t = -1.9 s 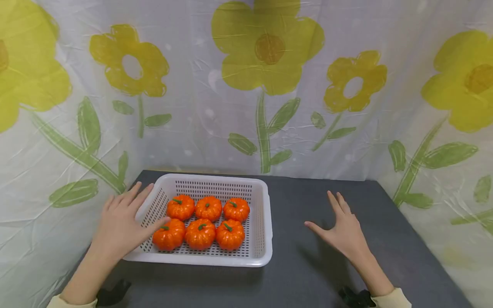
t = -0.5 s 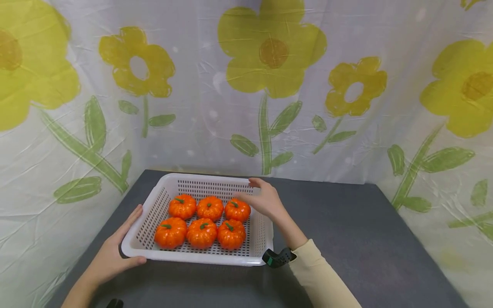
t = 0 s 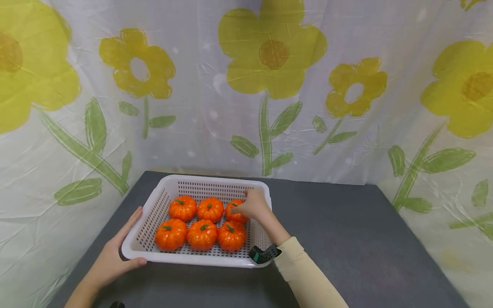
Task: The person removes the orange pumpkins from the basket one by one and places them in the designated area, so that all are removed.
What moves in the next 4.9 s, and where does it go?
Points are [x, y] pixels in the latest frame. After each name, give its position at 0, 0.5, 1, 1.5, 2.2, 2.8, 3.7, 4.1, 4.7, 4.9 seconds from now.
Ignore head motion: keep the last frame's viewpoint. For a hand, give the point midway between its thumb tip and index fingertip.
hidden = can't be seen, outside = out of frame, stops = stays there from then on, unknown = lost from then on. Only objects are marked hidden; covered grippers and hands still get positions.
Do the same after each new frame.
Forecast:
small orange pumpkin: [236, 211] [237, 212] [236, 210] [236, 194] [274, 182] [289, 192] [284, 195] stops
right hand: [232, 202] [236, 215] [234, 212] [233, 194] [272, 182] [288, 191] [282, 193] [282, 193] [285, 186] [280, 180]

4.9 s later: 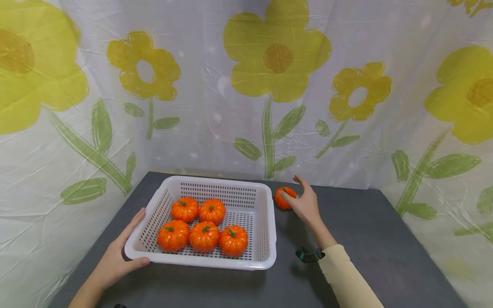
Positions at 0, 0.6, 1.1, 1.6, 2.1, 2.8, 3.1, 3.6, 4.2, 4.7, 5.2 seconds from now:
small orange pumpkin: [212, 211] [212, 211] [212, 211] [212, 211] [212, 211] [212, 211] [212, 211] [213, 209] [213, 208] [213, 203] [218, 196]
right hand: [283, 183] [254, 165] [231, 166] [221, 179] [217, 194] [216, 209] [217, 212] [213, 209] [213, 206] [212, 200] [219, 196]

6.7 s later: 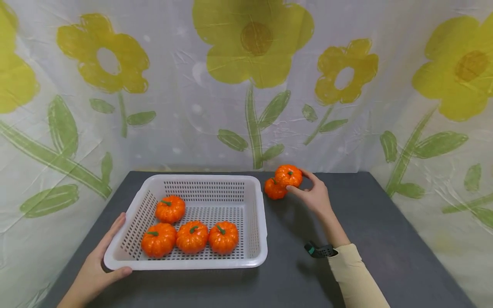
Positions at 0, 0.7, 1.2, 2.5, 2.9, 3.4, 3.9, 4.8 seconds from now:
small orange pumpkin: [288, 177] [301, 187] stops
right hand: [289, 177] [301, 188] [300, 190] [292, 171] [270, 161] [226, 155] [185, 160] [169, 199]

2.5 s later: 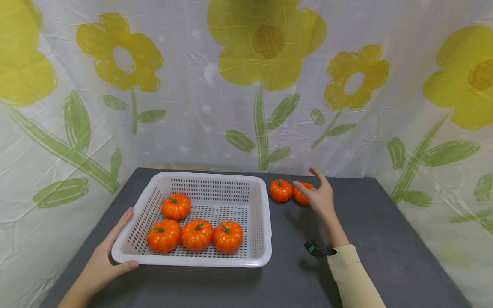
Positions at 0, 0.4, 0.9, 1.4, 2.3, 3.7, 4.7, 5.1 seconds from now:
small orange pumpkin: [176, 207] [176, 207] [176, 207] [176, 207] [176, 207] [176, 208] [176, 191] [191, 180]
right hand: [298, 173] [276, 163] [233, 155] [193, 159] [175, 196] [176, 204] [178, 189] [192, 178]

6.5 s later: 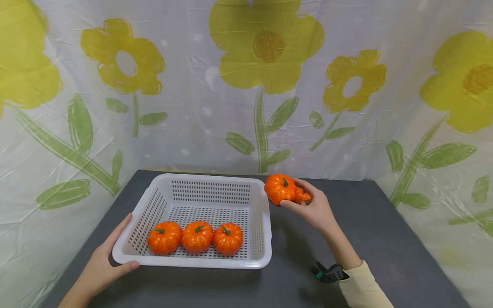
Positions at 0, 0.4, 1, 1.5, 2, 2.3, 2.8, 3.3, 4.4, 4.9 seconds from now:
small orange pumpkin: [280, 189] [288, 199] [283, 210] stops
right hand: [280, 190] [289, 200] [283, 210] [284, 211] [284, 211] [285, 209] [283, 200] [264, 186] [214, 189] [206, 207]

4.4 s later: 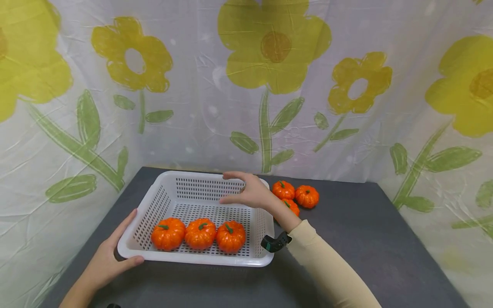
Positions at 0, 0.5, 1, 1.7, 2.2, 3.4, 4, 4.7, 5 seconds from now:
small orange pumpkin: [231, 237] [231, 237] [231, 237] [231, 238] [233, 234] [235, 211] [252, 200] [291, 198] [308, 198]
right hand: [218, 188] [209, 205] [218, 224] [230, 232] [229, 229] [233, 208] [252, 199] [291, 199] [306, 200]

